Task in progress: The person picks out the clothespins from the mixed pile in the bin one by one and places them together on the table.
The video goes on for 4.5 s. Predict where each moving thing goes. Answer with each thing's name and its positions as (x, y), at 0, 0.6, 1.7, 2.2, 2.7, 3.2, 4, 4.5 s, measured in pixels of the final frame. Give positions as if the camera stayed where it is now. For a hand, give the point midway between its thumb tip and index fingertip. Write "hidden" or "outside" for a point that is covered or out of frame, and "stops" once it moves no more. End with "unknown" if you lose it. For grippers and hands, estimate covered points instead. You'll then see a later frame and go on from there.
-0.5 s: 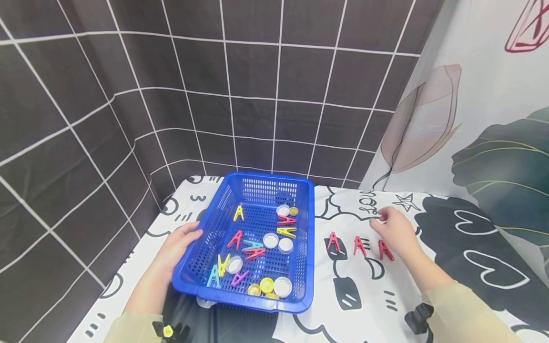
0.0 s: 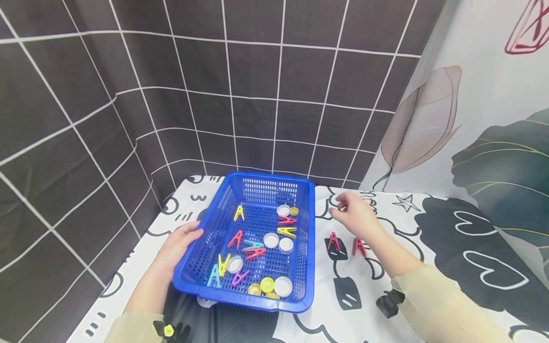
right hand: (338, 206) (286, 212) (256, 249) (251, 262) (254, 263) (258, 263) (256, 261) (263, 250)

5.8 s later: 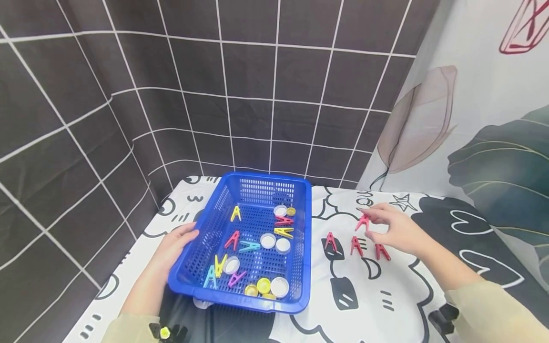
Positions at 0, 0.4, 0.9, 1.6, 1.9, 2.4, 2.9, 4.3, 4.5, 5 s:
red clothespin: (363, 222) (392, 232) (401, 248) stops
right hand: (368, 224) (396, 235) (406, 252) (408, 256) (409, 254) (377, 219) (310, 217) (243, 250) (237, 250) (233, 252)

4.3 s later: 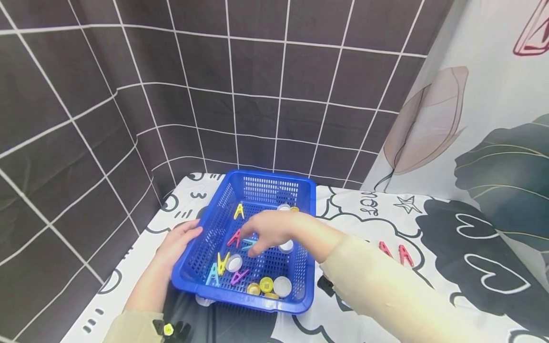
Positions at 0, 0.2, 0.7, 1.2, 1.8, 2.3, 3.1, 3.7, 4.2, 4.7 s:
purple clothespin: (238, 277) (238, 277) (238, 277) (238, 277) (240, 280) (241, 274) (239, 248) (284, 219) (345, 206) (393, 215)
right hand: (246, 249) (240, 249) (236, 251) (245, 273) (239, 276) (238, 273) (245, 248) (292, 221) (353, 208) (403, 219)

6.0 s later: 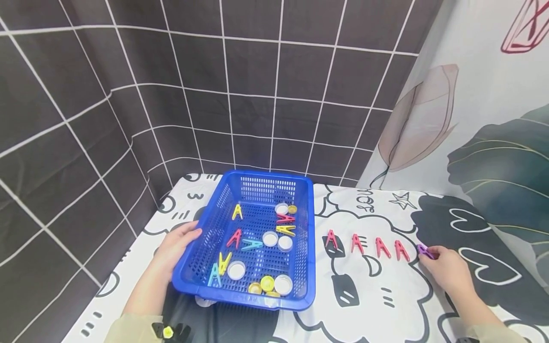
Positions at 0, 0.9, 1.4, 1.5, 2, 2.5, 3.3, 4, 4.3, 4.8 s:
right hand: (433, 256) (431, 239) (388, 216) (379, 213) (332, 209) (303, 211) (258, 225) (236, 227) (232, 232) (222, 262)

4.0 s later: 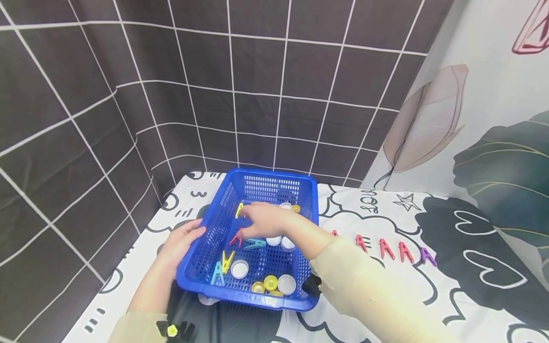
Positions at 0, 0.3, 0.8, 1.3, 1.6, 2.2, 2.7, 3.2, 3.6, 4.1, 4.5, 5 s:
light blue clothespin: (218, 273) (218, 273) (218, 273) (218, 273) (218, 273) (218, 273) (218, 273) (217, 274) (218, 274) (221, 269) (229, 251) (271, 235)
right hand: (240, 226) (236, 231) (225, 261) (224, 267) (223, 270) (224, 276) (222, 276) (222, 276) (223, 275) (226, 271) (235, 256) (275, 239)

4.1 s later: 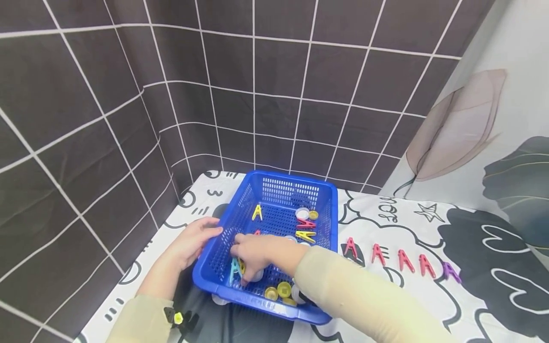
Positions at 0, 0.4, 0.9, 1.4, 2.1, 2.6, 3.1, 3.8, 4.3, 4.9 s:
light blue clothespin: (236, 270) (246, 253) (289, 240) (330, 241) (372, 242) (385, 253) (374, 266) (359, 275) stops
right hand: (241, 272) (251, 258) (292, 243) (334, 245) (377, 247) (390, 257) (378, 271) (363, 280) (359, 280) (357, 258)

